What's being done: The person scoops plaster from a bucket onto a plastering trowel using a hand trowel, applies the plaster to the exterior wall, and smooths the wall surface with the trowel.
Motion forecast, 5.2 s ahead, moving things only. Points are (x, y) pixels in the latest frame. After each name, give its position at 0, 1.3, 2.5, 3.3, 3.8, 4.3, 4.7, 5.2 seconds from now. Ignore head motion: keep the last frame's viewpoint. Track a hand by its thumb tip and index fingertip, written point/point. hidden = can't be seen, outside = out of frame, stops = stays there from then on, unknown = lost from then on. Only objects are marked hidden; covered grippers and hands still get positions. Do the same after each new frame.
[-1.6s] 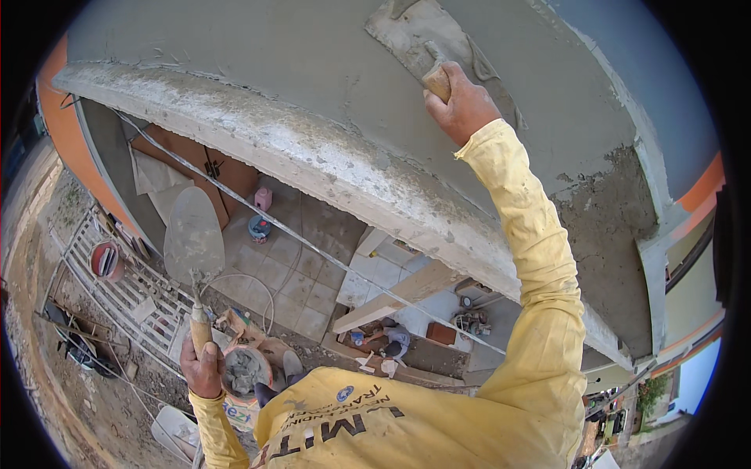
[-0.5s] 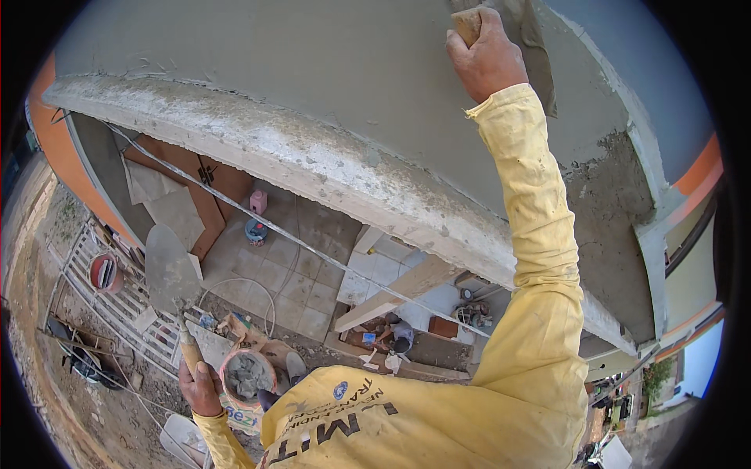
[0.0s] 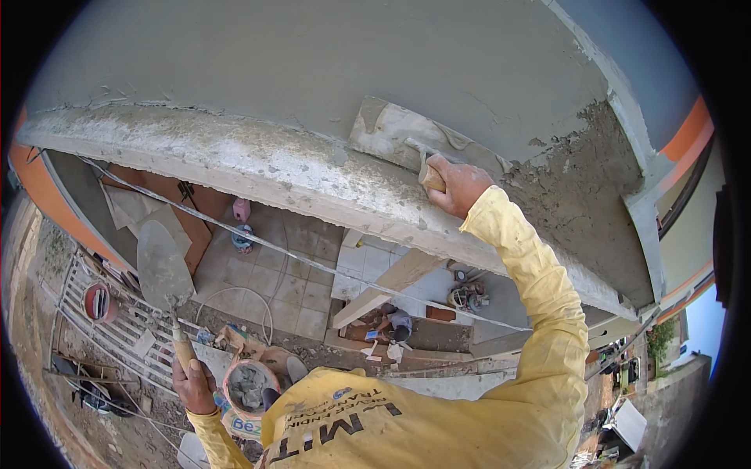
rectangular plastering trowel: (422, 147) (406, 105) (278, 76) (356, 115) (476, 170) (571, 235) (333, 326) (354, 335)
rounded hand trowel with wooden handle: (167, 285) (189, 269) (187, 287) (184, 280) (211, 256) (162, 287) (183, 368) (239, 428)
left hand: (190, 359)/(195, 353) (203, 350)/(207, 343) (216, 366)/(217, 359) (212, 361)/(212, 351) (216, 339)/(219, 325) (199, 346)/(204, 348) (226, 385)/(223, 387) (276, 431)/(273, 441)
right hand: (436, 191)/(435, 165) (402, 156)/(408, 134) (282, 117)/(284, 90) (357, 156)/(361, 129) (482, 213)/(485, 188) (559, 282)/(571, 270) (362, 353)/(360, 333) (362, 345)/(363, 332)

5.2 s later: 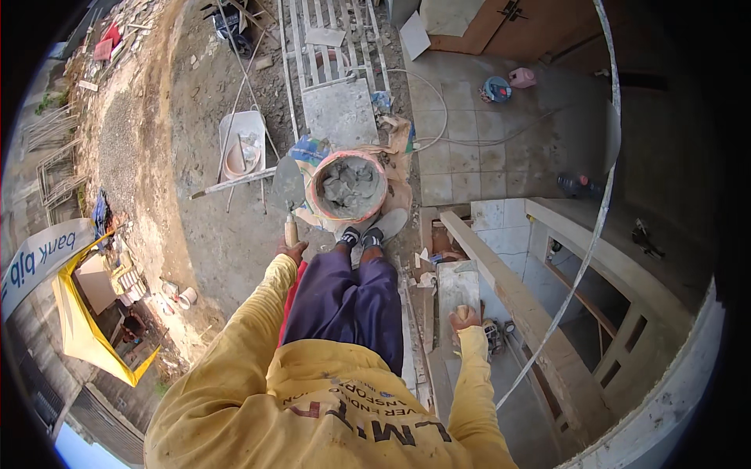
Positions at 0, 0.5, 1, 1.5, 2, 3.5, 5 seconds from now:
rectangular plastering trowel: (459, 299) (444, 323) (446, 323) (438, 341) (436, 304) (441, 204) (429, 72)
rounded hand trowel with wooden handle: (289, 195) (294, 164) (308, 121) outside (323, 3) (347, 39) outside
pink bucket of plaster: (349, 188) (345, 185) (341, 173) (325, 67) (324, 20) (319, 13) (319, 13)
left hand: (306, 241)/(292, 237) (310, 196)/(302, 198) (329, 164)/(323, 160) (315, 45)/(311, 48) (319, 33)/(310, 31) (347, 57)/(343, 58) (288, 11)/(288, 18)
right hand: (449, 315)/(463, 306) (438, 335)/(444, 336) (440, 331)/(446, 335) (442, 309)/(448, 312) (452, 268)/(457, 275) (447, 201)/(454, 211) (440, 83)/(437, 88)

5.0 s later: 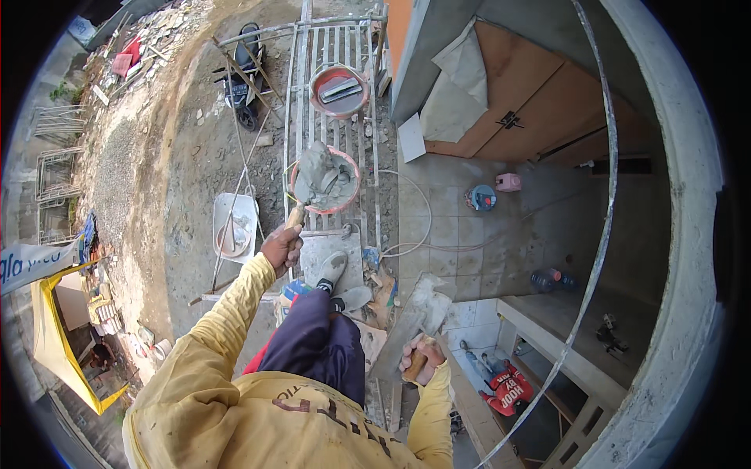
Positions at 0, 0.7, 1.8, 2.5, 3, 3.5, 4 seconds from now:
rectangular plastering trowel: (413, 328) (602, 273) hidden hidden hidden hidden hidden
rounded hand trowel with wooden handle: (310, 185) hidden (490, 176) (441, 135) (456, 128) (474, 148) (441, 125)
left hand: (301, 227)/(300, 231) (375, 244)/(370, 119) (385, 230)/(404, 195) (355, 187)/(370, 163) (361, 183)/(374, 161) (377, 205)/(389, 186) (363, 193)/(373, 172)
right hand: (419, 345)/(416, 344) (511, 334)/(626, 277) unknown

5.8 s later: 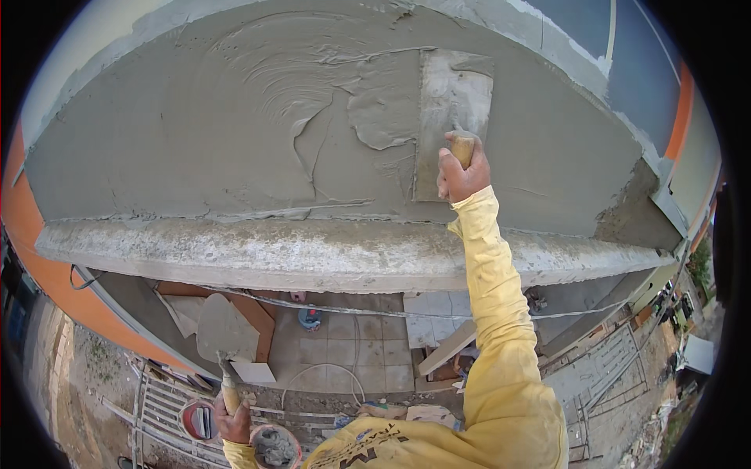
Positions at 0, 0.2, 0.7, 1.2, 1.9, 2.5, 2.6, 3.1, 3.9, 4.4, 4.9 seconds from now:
rectangular plastering trowel: (454, 120) (490, 121) (319, 189) (309, 177) (517, 124) (403, 193) (399, 194) (494, 102) (451, 205) (559, 116) (405, 191)
rounded hand trowel with wooden handle: (222, 340) (202, 364) (208, 367) (207, 346) (206, 340) (234, 352) (235, 356) (226, 345) (238, 341) (237, 341) (232, 359)
left hand: (244, 405)/(235, 394) (235, 422)/(225, 413) (245, 423)/(237, 418) (239, 404)/(231, 396) (247, 401)/(242, 396) (268, 410)/(265, 409) (269, 411)/(266, 410) (261, 404)/(257, 400) (264, 398)/(262, 399) (266, 397)/(265, 398) (269, 412)/(267, 412)
right hand: (443, 152)/(447, 140) (470, 178)/(476, 159) (342, 237)/(330, 209) (323, 223)/(316, 199) (491, 149)/(512, 140) (428, 239)/(417, 214) (418, 241)/(407, 217) (468, 119)/(481, 94) (471, 246)/(460, 221) (537, 136)/(545, 114) (424, 238)/(412, 212)

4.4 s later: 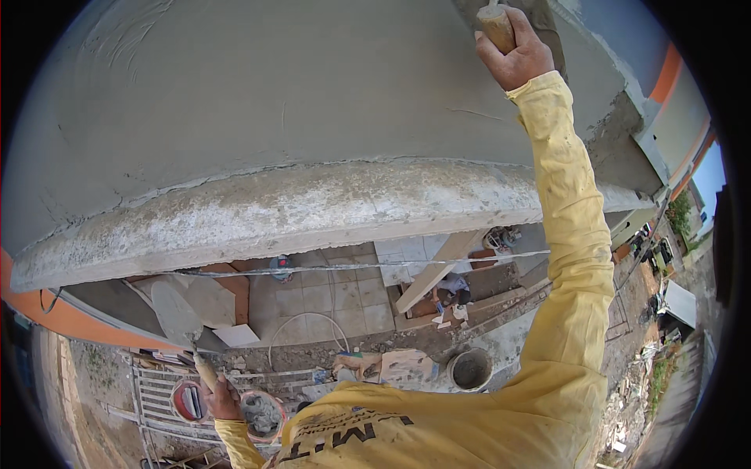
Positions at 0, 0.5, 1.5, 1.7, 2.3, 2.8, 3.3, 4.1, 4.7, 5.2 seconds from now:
rectangular plastering trowel: (507, 18) (308, 130) (516, 34) (450, 69) (428, 108) (566, 77) (484, 144) (549, 38) (562, 79) (577, 117)
rounded hand trowel with wooden handle: (181, 324) (181, 343) (165, 353) (163, 348) (181, 329) (178, 324) (175, 322) (185, 312) (183, 298) (186, 294)
left hand: (218, 375)/(218, 377) (225, 390)/(225, 390) (209, 396)/(206, 390) (205, 391)/(198, 383) (218, 378)/(214, 372) (217, 374)/(210, 365) (213, 372)/(211, 367) (226, 362)/(224, 359) (194, 350)/(200, 346) (190, 335)/(197, 325)
right hand: (476, 43)/(486, 17) (339, 182)/(321, 154) (477, 53)/(500, 35) (471, 135)/(473, 103) (450, 164)/(442, 134) (562, 78)/(579, 64) (506, 182)/(502, 155) (559, 90)/(566, 69) (570, 104)/(579, 98) (588, 130)/(587, 125)

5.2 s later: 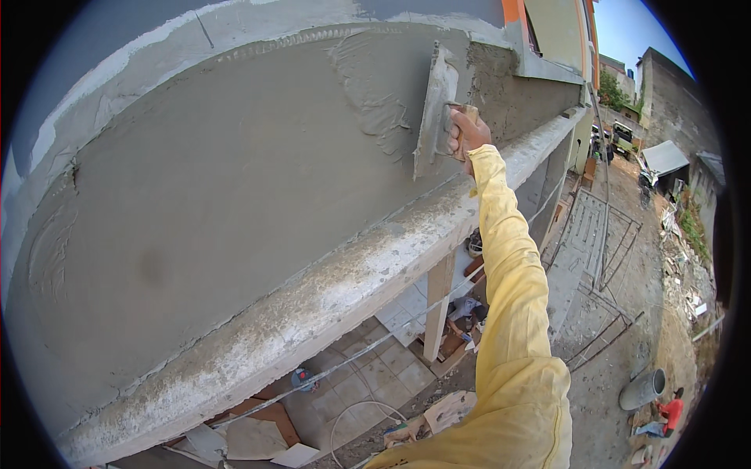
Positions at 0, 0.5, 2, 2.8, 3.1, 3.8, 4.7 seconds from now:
rectangular plastering trowel: (437, 108) (285, 118) (443, 318) (454, 303) (444, 308) (471, 362) (202, 375)
rounded hand trowel with wooden handle: (209, 446) (200, 457) (365, 380) (370, 405) (394, 408) (278, 350) (113, 305)
left hand: outside/(232, 466) outside/(218, 460) (322, 452)/(345, 443) outside/(350, 461) outside/(372, 466) (274, 451)/(290, 420) (231, 429)/(205, 398)
right hand: (453, 113)/(452, 107) (312, 134)/(309, 118) (417, 356)/(421, 343) (449, 321)/(445, 309) (447, 328)/(449, 330) (501, 377)/(496, 366) (226, 414)/(203, 394)

